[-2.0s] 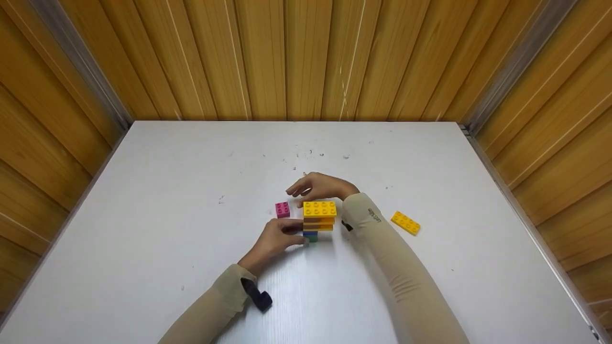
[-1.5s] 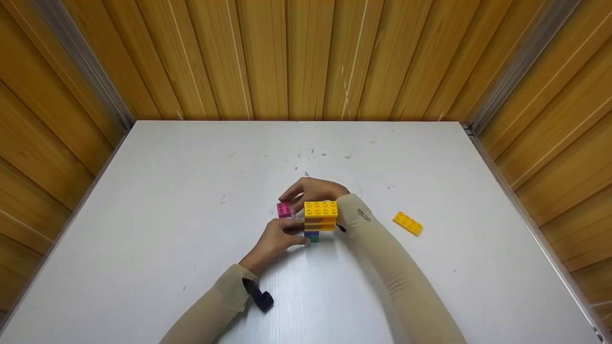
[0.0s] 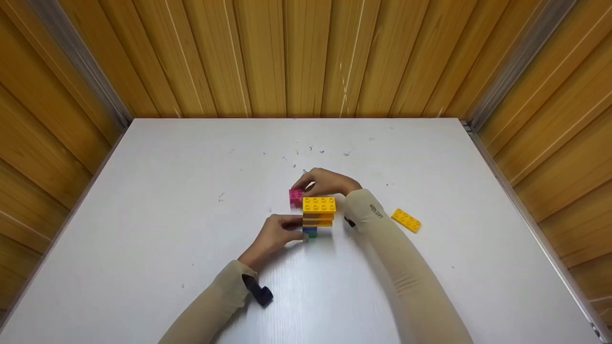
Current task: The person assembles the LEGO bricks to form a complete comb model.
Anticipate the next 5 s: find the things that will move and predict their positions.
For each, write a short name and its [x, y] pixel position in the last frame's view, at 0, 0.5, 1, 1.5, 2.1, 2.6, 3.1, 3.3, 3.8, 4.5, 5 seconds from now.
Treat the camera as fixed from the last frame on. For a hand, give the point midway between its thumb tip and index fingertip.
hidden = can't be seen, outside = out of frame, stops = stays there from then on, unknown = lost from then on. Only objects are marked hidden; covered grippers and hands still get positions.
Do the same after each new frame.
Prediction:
pink square LEGO brick: [295, 197] [310, 186] [317, 181] [317, 180] [314, 186] [312, 190] [311, 195] stops
right hand: [301, 197] [316, 189] [323, 184] [323, 183] [320, 189] [318, 193] [317, 199] stops

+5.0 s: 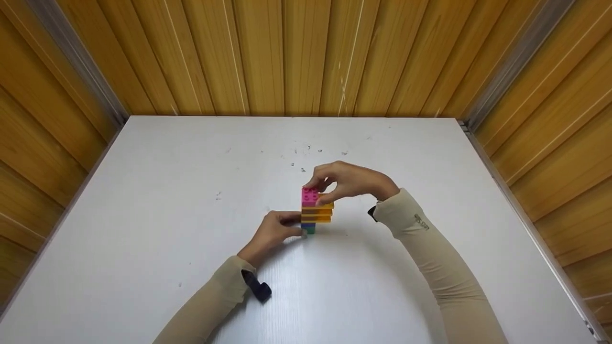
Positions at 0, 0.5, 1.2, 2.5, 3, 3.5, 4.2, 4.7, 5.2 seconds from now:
flat yellow LEGO plate: hidden hidden [399, 215] [403, 219] [402, 219] [397, 216] [381, 199] [366, 189] [354, 182]
right hand: [317, 201] [322, 198] [364, 191] [402, 220] [403, 221] [397, 219] [382, 203] [365, 194] [353, 187]

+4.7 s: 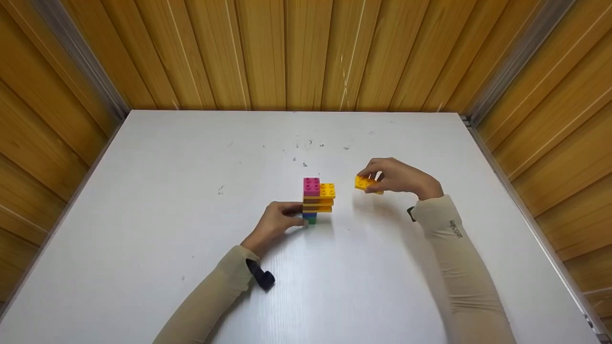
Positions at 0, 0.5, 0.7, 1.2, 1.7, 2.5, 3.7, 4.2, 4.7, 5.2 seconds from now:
pink square LEGO brick: [311, 186] [311, 186] [311, 186] [311, 186] [311, 186] [311, 186] [311, 188] [310, 175] [311, 160] [311, 153]
flat yellow LEGO plate: [368, 184] [356, 177] [351, 174] [335, 176] [322, 180] [319, 181] [319, 177] [319, 164] [318, 152] [318, 147]
multicolored LEGO comb assembly: [316, 204] [316, 203] [316, 203] [316, 203] [316, 204] [316, 203] [316, 200] [315, 192] [313, 184] [312, 178]
left hand: [312, 217] [312, 217] [312, 217] [311, 216] [313, 217] [312, 217] [313, 215] [312, 206] [311, 201] [310, 194]
right hand: [367, 189] [355, 182] [349, 179] [334, 180] [321, 183] [317, 187] [318, 182] [319, 171] [322, 154] [329, 158]

